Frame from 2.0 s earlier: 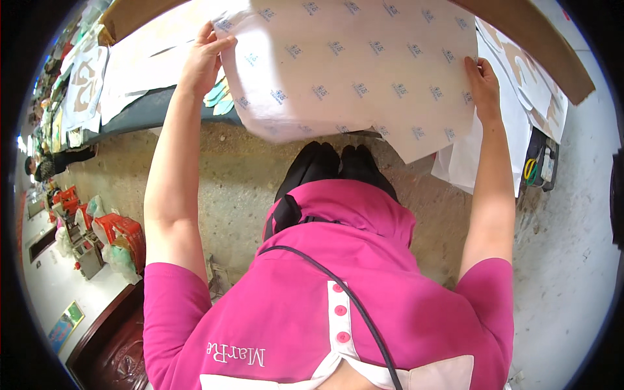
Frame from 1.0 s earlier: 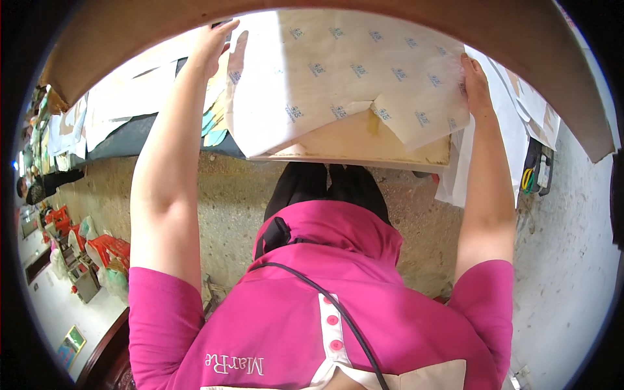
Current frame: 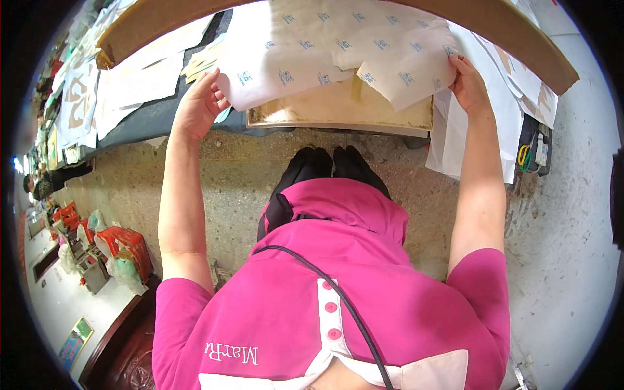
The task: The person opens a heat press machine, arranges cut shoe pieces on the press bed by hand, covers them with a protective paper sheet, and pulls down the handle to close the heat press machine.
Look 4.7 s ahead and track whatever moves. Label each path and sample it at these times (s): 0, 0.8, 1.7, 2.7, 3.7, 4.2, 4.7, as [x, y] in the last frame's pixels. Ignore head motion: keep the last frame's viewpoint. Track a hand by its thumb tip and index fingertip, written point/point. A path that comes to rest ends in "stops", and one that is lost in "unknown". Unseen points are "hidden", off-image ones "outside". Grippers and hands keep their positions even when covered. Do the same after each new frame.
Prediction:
torn paper sheet with blue logos: [336, 51] [392, 78] [522, 242] [531, 206] [496, 225] [496, 217] [510, 233]
white paper sheet with rectangular hole: [492, 102] [492, 102] [492, 102] [492, 102] [494, 129] [495, 125] [528, 174]
left hand: [219, 72]/[223, 71] [271, 115]/[274, 101] [465, 194]/[450, 173] [519, 219]/[514, 214] [458, 168]/[466, 154] [461, 161]/[467, 155] [513, 224]/[517, 219]
right hand: [453, 56]/[446, 53] [534, 137]/[530, 123] [495, 232]/[496, 223] [496, 249]/[501, 234] [503, 234]/[505, 228] [498, 229]/[501, 222] [507, 232]/[502, 220]

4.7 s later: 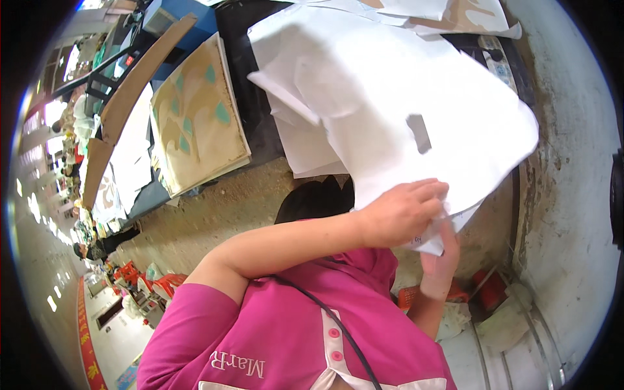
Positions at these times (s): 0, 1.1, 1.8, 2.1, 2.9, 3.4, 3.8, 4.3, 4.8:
torn paper sheet with blue logos: [460, 220] [443, 210] [531, 2] hidden [419, 67] [506, 87] hidden [501, 36] [497, 104]
white paper sheet with rectangular hole: [419, 127] [509, 184] [553, 163] [475, 65] [367, 54] [409, 47] [524, 45] [467, 1] [428, 42]
white paper sheet with ragged edge: [297, 83] [361, 103] [405, 123] [371, 128] [369, 126] [447, 112] [494, 75] outside [405, 33]
blue-printed paper sheet with small tear: hidden hidden [290, 97] [290, 97] [290, 97] [318, 91] [328, 86] [299, 130] [299, 127]
left hand: [428, 215]/[432, 205] [313, 122]/[301, 121] [370, 163]/[369, 153] [384, 151]/[383, 141] [396, 166]/[400, 153] [300, 162]/[292, 156] [305, 149]/[306, 146] [297, 186]/[295, 164] [306, 155]/[310, 130]
right hand: [447, 222]/[445, 204] [515, 258]/[517, 249] unknown

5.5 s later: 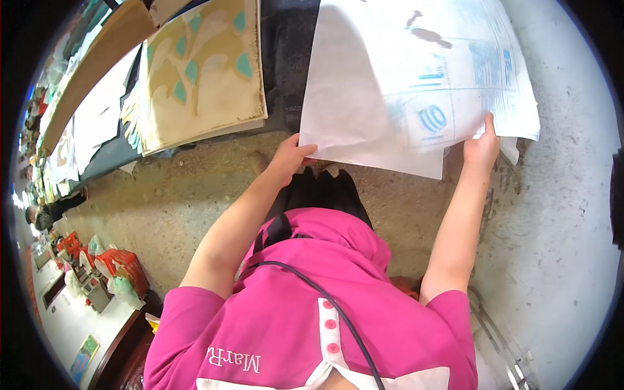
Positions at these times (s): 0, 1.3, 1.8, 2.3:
blue-printed paper sheet with small tear: [449, 73] [472, 65] stops
large paper sheet with blue grid print: [356, 97] [394, 257] [261, 120] [222, 98]
left hand: [317, 146]/[314, 140] [264, 156]/[278, 149] [148, 167]/[152, 160] [119, 94]/[122, 91]
right hand: [489, 115]/[487, 108] [542, 311]/[542, 308] [388, 79]/[393, 64] [328, 4]/[335, 5]

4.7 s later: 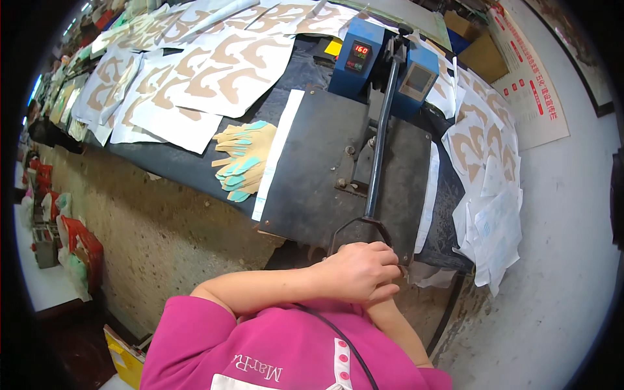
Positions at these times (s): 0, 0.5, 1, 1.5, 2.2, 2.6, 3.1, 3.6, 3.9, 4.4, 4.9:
heat press lid with lever handle: [351, 171] [344, 175] [336, 182] [334, 182] [332, 182] [332, 181] [334, 181] [332, 182] [332, 182] [331, 184] [339, 177]
left hand: [394, 290]/[394, 274] [379, 281]/[387, 269] [252, 205]/[255, 201] [257, 253]/[257, 251] [260, 249]/[261, 246] [261, 248]/[261, 245] [263, 250]/[263, 246] [263, 251]/[263, 247] [264, 250]/[263, 247] [266, 253]/[266, 250] [261, 254]/[261, 251]
right hand: [351, 277]/[358, 259] [344, 266]/[344, 251] [343, 256]/[345, 258] [351, 248]/[352, 252] [353, 244]/[353, 248] [350, 245]/[351, 248] [349, 246]/[351, 250] [348, 248]/[349, 250] stops

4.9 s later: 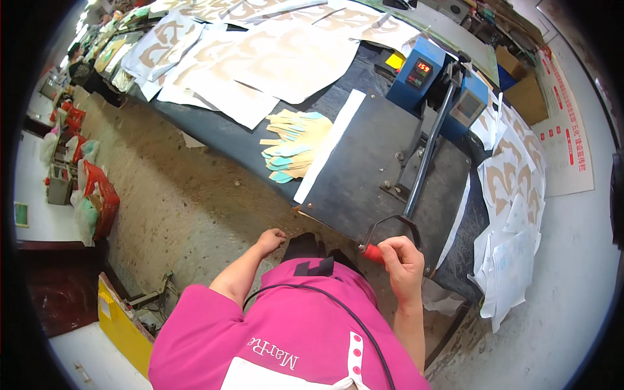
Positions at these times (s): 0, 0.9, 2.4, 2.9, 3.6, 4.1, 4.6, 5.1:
heat press lid with lever handle: [392, 175] [390, 174] [383, 198] [384, 194] [382, 182] stops
left hand: [285, 241]/[286, 238] [281, 236]/[282, 233] [284, 268]/[282, 264] [277, 266]/[277, 261] [275, 243]/[275, 238] [270, 236]/[271, 231] stops
right hand: [383, 247]/[383, 248] [387, 245]/[387, 247] [387, 235]/[386, 241] [387, 237]/[386, 242] [394, 238]/[394, 242] [403, 236]/[403, 242] [405, 234]/[403, 237] [409, 235]/[406, 240]

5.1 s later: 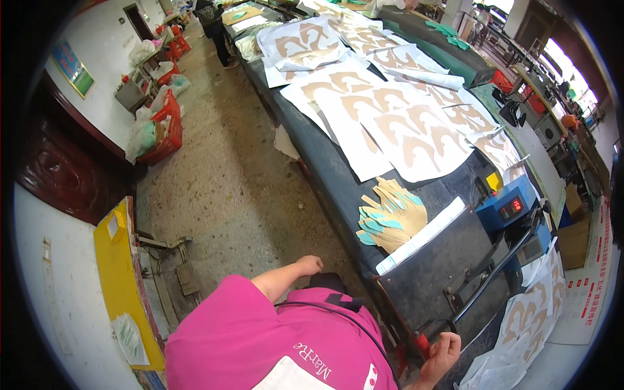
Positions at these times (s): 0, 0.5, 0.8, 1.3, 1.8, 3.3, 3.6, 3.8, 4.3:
left hand: [320, 273]/[321, 268] [319, 266]/[321, 262] [347, 239]/[351, 232] [417, 351]/[444, 348] [426, 348]/[438, 344] stops
right hand: [448, 334]/[444, 338] [445, 333]/[441, 336] [438, 340]/[439, 341] [412, 339]/[425, 327] [414, 333]/[423, 327] [414, 334]/[421, 331] stops

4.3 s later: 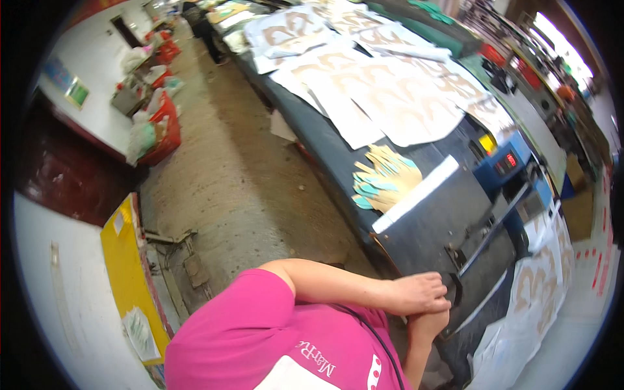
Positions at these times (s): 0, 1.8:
left hand: [431, 308]/[444, 304] [382, 202]/[378, 197]

